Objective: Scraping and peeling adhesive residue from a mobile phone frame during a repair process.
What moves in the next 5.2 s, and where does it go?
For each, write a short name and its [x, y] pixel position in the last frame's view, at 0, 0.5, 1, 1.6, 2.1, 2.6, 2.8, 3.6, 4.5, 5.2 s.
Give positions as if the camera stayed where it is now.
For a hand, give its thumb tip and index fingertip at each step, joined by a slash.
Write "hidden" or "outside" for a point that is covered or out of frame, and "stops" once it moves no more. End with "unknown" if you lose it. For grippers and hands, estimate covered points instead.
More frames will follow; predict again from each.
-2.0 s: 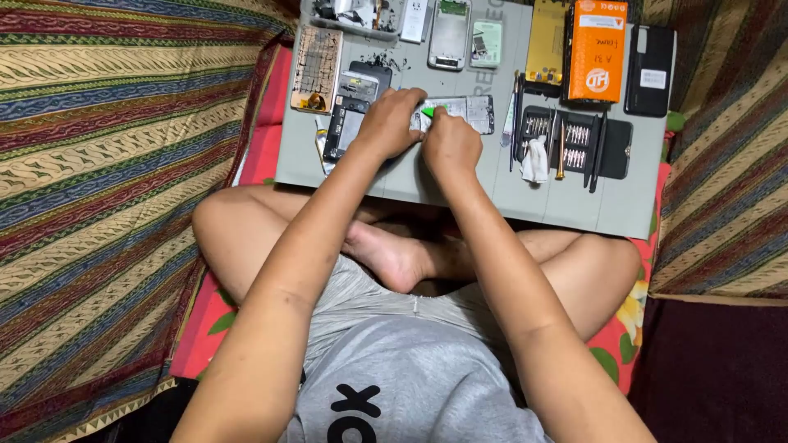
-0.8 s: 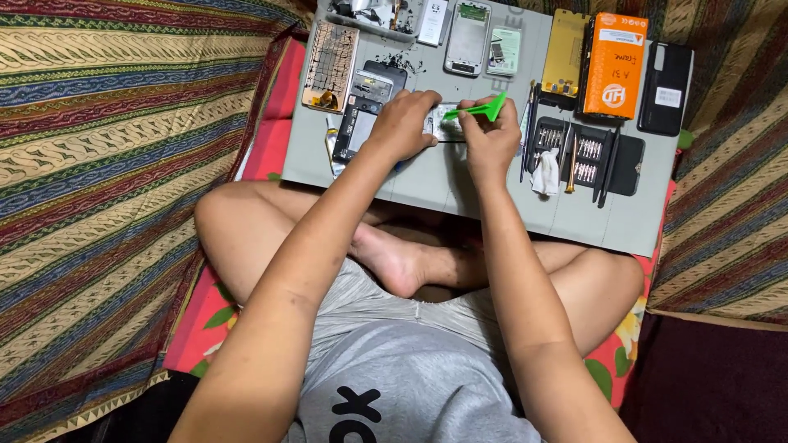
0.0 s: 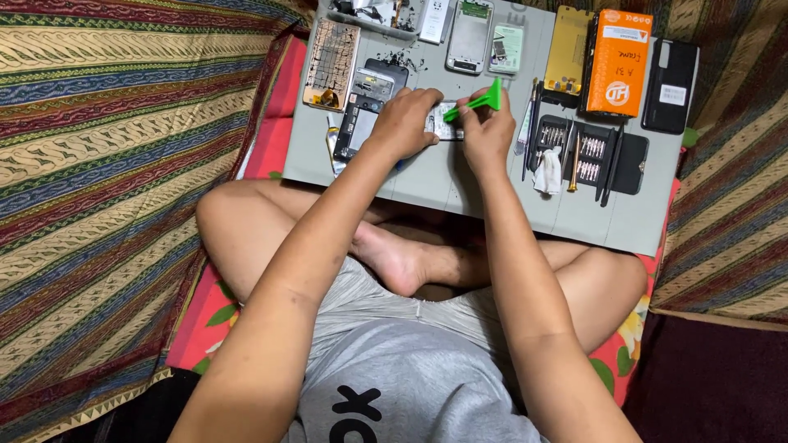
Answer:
green plastic scraper: [478, 103] [475, 114] [465, 129] [505, 107] [520, 107] stops
silver tweezers: [566, 141] [566, 141] [566, 141] [566, 141] [566, 130] [556, 121] [551, 122] [451, 129] [448, 129] [470, 130]
right hand: [464, 106]/[476, 96] [474, 122]/[480, 110] [464, 143]/[463, 132] [491, 131]/[495, 110] [566, 145]/[577, 134] [555, 137]/[560, 139] [551, 135]/[556, 138] [456, 139]/[459, 140] [458, 138]/[459, 140] [463, 132]/[466, 131]

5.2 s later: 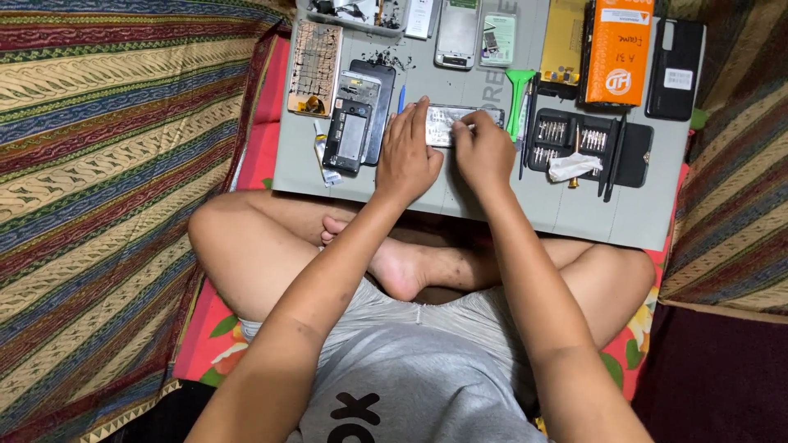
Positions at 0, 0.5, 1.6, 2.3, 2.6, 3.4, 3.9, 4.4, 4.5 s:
silver tweezers: [465, 127] [476, 128] [448, 132] [447, 128] [447, 127] [513, 127] [568, 128] stops
flat metal pry blade: [523, 118] [523, 118] [523, 118] [523, 118] [523, 118] [523, 118] [523, 118] [510, 147] [507, 151]
left hand: [429, 149]/[425, 100] [428, 146]/[432, 121] [427, 149]/[426, 104] stops
right hand: [458, 129]/[462, 127] [476, 147]/[473, 120] [437, 142]/[441, 130] [434, 142]/[436, 130] [434, 142]/[436, 129] [524, 115]/[539, 98] [522, 134]/[538, 118] [489, 177]/[502, 178] [484, 178]/[501, 172]

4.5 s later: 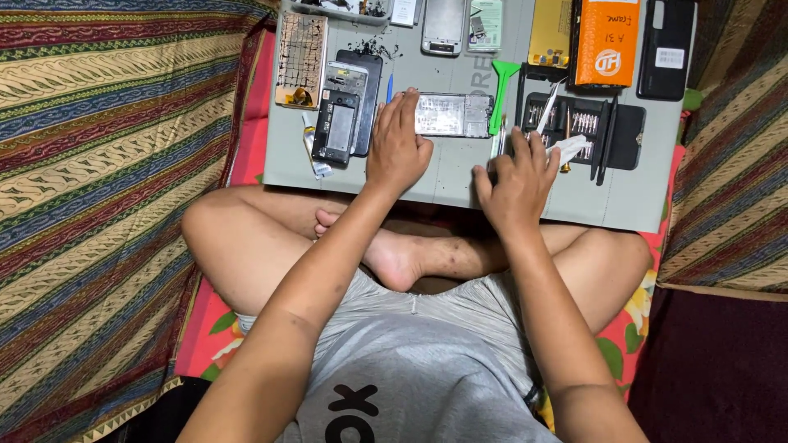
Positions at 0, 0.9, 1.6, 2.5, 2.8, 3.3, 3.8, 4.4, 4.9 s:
flat metal pry blade: [497, 139] [509, 103] [507, 108] [494, 151] [461, 164] [456, 171] [507, 102] [468, 115] [438, 128]
left hand: [417, 137]/[415, 94] [420, 136]/[418, 94] [418, 136]/[418, 95] [419, 137]/[417, 97] [418, 137]/[416, 95] [419, 137]/[417, 96] [420, 136]/[416, 96] [420, 138]/[417, 96] [427, 150]/[424, 96]
right hand: [476, 168]/[494, 161] [494, 110]/[516, 123] [494, 144]/[514, 133] [475, 171]/[480, 173] [450, 191]/[452, 184] [467, 187]/[459, 156] [490, 110]/[505, 97] [466, 131]/[473, 107] [444, 146]/[437, 128]

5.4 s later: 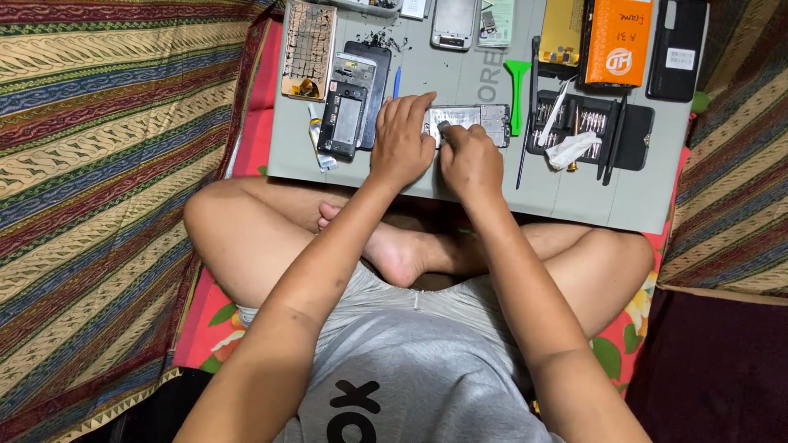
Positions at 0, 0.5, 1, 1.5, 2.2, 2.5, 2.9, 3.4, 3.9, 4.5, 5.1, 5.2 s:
flat metal pry blade: [445, 129] [444, 128] [442, 127] [441, 128] [448, 132] [485, 127] [489, 127] [503, 113] [479, 116] [471, 112] stops
right hand: [446, 143]/[446, 135] [443, 143]/[444, 136] [442, 143]/[442, 134] [442, 143]/[441, 134] [452, 141]/[445, 126] [492, 139]/[494, 125] [502, 131]/[509, 116] [493, 117]/[485, 111] [471, 113]/[476, 112] [462, 113]/[471, 115] [467, 108]/[465, 114] [466, 108]/[466, 113]

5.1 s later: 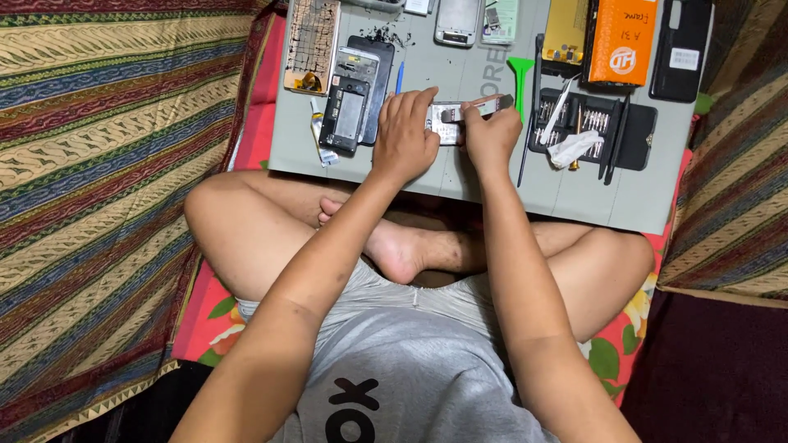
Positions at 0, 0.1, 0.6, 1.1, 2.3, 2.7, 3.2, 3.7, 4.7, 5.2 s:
right hand: [473, 107]/[471, 113] [472, 106]/[472, 111] [475, 108]/[474, 109] [469, 108]/[470, 109] [472, 103]/[474, 126] [468, 103]/[474, 125] [463, 103]/[470, 126] [464, 101]/[472, 125] [469, 103]/[476, 131] [468, 103]/[477, 131]

